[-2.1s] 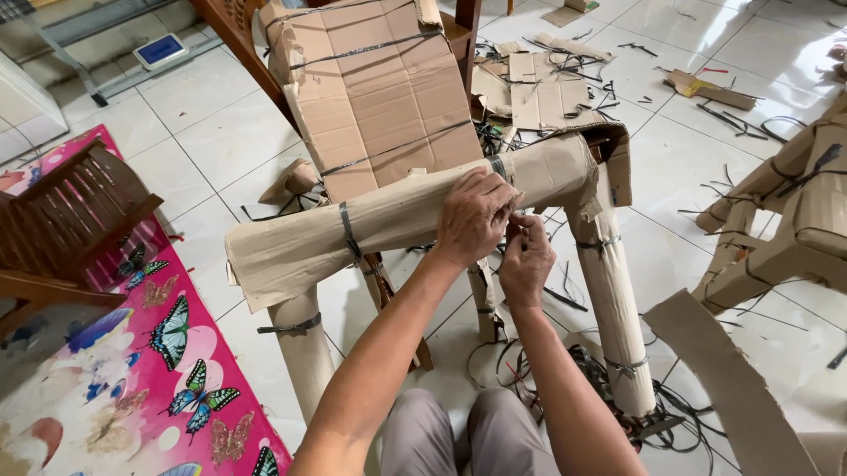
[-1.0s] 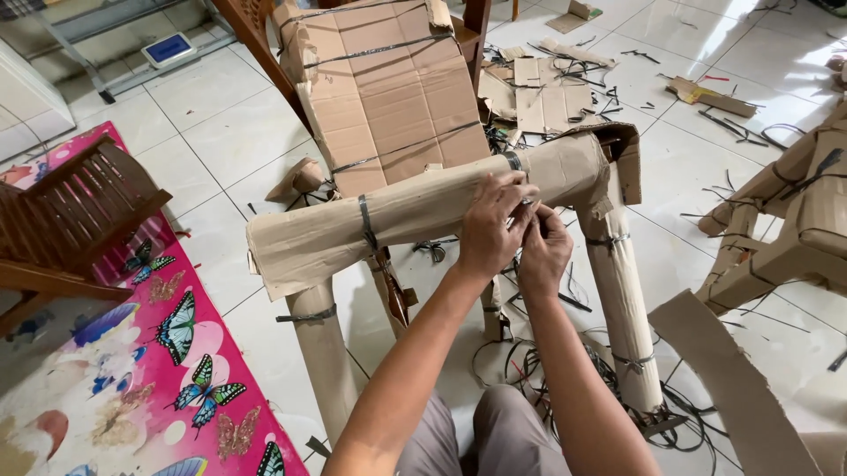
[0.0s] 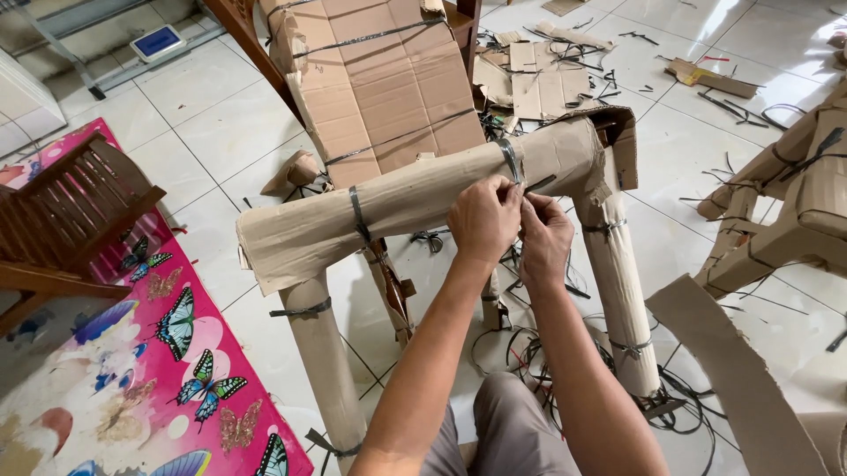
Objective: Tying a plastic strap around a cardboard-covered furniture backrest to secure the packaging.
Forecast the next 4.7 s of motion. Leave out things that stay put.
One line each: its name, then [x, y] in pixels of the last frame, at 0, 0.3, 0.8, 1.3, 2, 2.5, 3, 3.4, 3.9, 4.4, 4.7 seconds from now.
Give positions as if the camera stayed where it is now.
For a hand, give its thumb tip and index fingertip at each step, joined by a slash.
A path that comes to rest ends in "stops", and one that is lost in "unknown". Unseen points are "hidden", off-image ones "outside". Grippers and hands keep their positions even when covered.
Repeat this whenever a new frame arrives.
black plastic strap: [523, 189] [521, 188] [524, 192] [521, 190] [527, 187] [520, 198] [521, 194] [510, 159] [510, 157] [518, 201] [517, 198]
left hand: [521, 189]/[514, 193] [518, 196]/[517, 193] [519, 201]/[518, 195] [521, 180]/[508, 190] [534, 186]/[521, 193] [530, 180]/[520, 185] [532, 180]/[522, 188] [541, 172]/[537, 186] [541, 186]/[538, 193] [537, 174]/[525, 181] [541, 194]/[527, 201]
right hand: [520, 195]/[522, 196] [520, 198]/[522, 189] [527, 200]/[522, 194] [525, 201]/[520, 194] [525, 208]/[517, 200] [523, 208]/[517, 206] [524, 209]/[515, 205] [512, 212]/[512, 194] [519, 224]/[511, 216] [517, 216]/[521, 214] [521, 193]/[527, 201]

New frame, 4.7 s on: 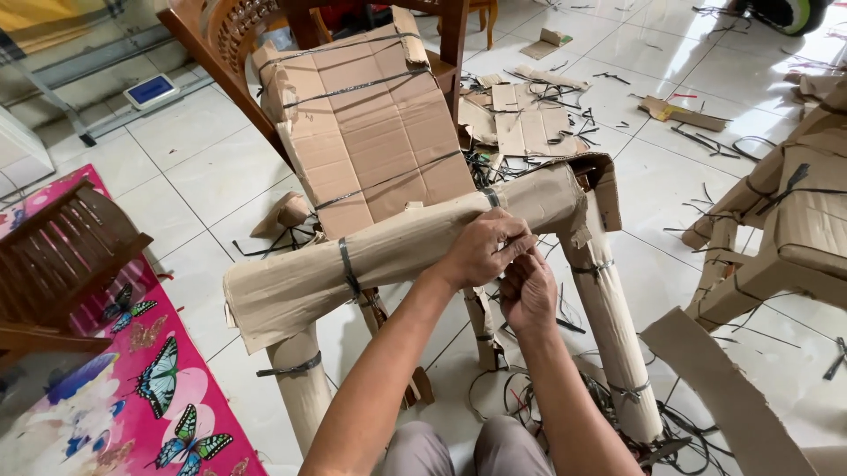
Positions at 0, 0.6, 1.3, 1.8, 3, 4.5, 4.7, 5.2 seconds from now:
black plastic strap: [510, 246] [514, 243] [528, 240] [514, 242] [509, 245] [510, 236] stops
left hand: [533, 241]/[520, 248] [536, 238]/[529, 243] [509, 235]/[516, 234] [511, 236]/[508, 233] [514, 229]/[519, 229] [506, 236]/[509, 232] [513, 237]/[509, 231] [519, 231]/[521, 229]
right hand: [513, 241]/[519, 250] [513, 232]/[510, 228] [523, 240]/[518, 234] stops

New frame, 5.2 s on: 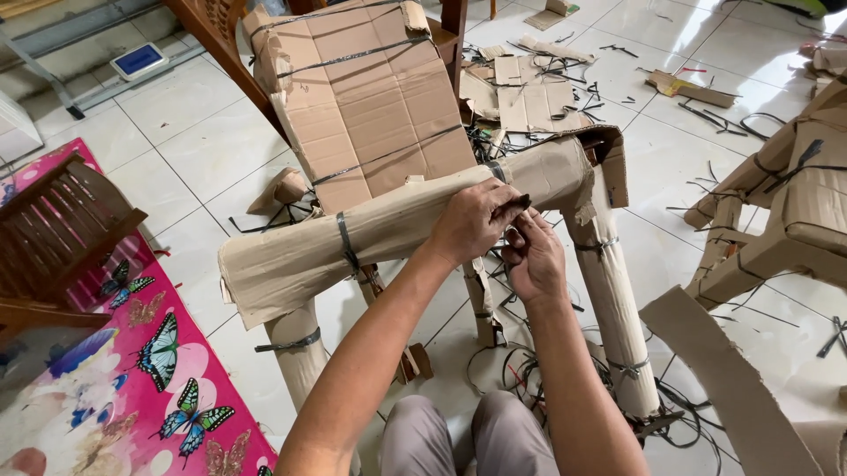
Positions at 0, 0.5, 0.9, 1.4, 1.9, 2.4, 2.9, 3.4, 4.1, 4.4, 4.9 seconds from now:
black plastic strap: [515, 206] [510, 202] [512, 209] [510, 214] [512, 201] [512, 204] [511, 205] [525, 279] [539, 361] [533, 377] [513, 349]
pink utility knife: hidden hidden hidden hidden hidden hidden hidden hidden outside outside [532, 457]
left hand: [523, 205]/[524, 203] [521, 199]/[516, 200] [515, 195]/[511, 198] [516, 196]/[512, 194] [520, 211]/[532, 221] [519, 212]/[531, 213] [517, 216]/[527, 213] [546, 320]/[551, 310] [560, 419]/[561, 409] [546, 417]/[549, 410] [525, 419]/[530, 416]
right hand: [520, 213]/[518, 213] [522, 218]/[519, 215] [516, 234]/[514, 226] [513, 239]/[507, 232] [523, 244]/[515, 236] [531, 262]/[517, 256] [533, 272]/[519, 264] [589, 404]/[586, 392] outside/[610, 472] outside/[602, 472] outside/[512, 475]

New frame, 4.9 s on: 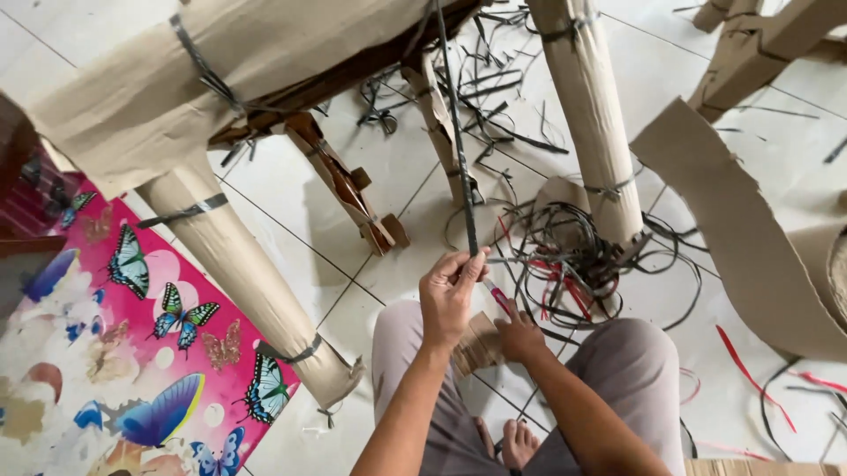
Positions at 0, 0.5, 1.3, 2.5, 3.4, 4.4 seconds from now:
black plastic strap: [464, 185] [468, 191] [440, 203] outside outside [457, 102]
pink utility knife: [503, 300] [492, 309] outside outside outside [487, 208]
left hand: [482, 259]/[489, 257] [483, 268]/[490, 268] [453, 314]/[461, 298] [435, 6]/[440, 16] outside/[436, 14] [463, 110]/[464, 100]
right hand: [500, 337]/[494, 321] [496, 322]/[501, 319] [540, 377]/[529, 379] [499, 30]/[495, 13] [471, 36]/[463, 19] [476, 192]/[482, 213]

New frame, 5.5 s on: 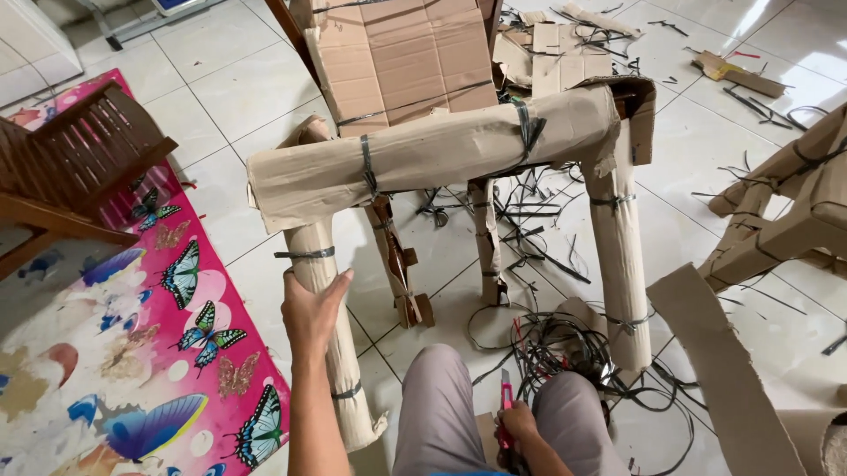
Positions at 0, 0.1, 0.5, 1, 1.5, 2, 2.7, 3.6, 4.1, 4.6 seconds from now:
cardboard-wrapped wooden chair: [443, 148] [443, 148] [443, 150] [443, 148] [447, 147] [451, 152] [463, 221] [462, 185] [463, 210] [458, 217]
left hand: [347, 272]/[315, 276] [348, 277]/[320, 274] [346, 282]/[324, 276] [361, 316]/[314, 309] [363, 340]/[327, 349] [361, 355]/[328, 358] [375, 439]/[336, 442] [373, 346]/[347, 347] [371, 361]/[357, 355] [356, 382]/[342, 366]
right hand: [503, 414]/[501, 410] [504, 414]/[500, 410] [497, 423]/[503, 424] [608, 297]/[615, 295] [591, 268]/[640, 273] [599, 277]/[638, 294] [614, 370]/[653, 382] [561, 317]/[591, 320] [556, 363]/[560, 356] [560, 361]/[567, 365]

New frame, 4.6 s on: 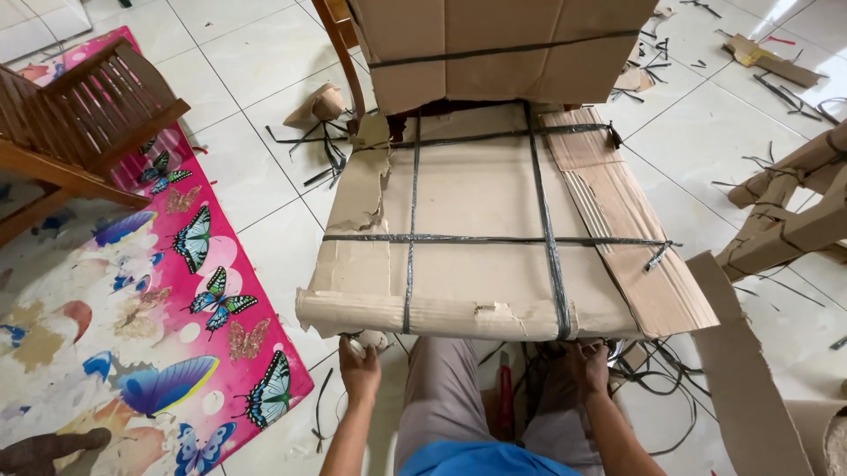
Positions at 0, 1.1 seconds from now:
left hand: [366, 351]/[352, 334] [476, 342]/[469, 287]
right hand: [569, 340]/[576, 345] [500, 303]/[503, 273]

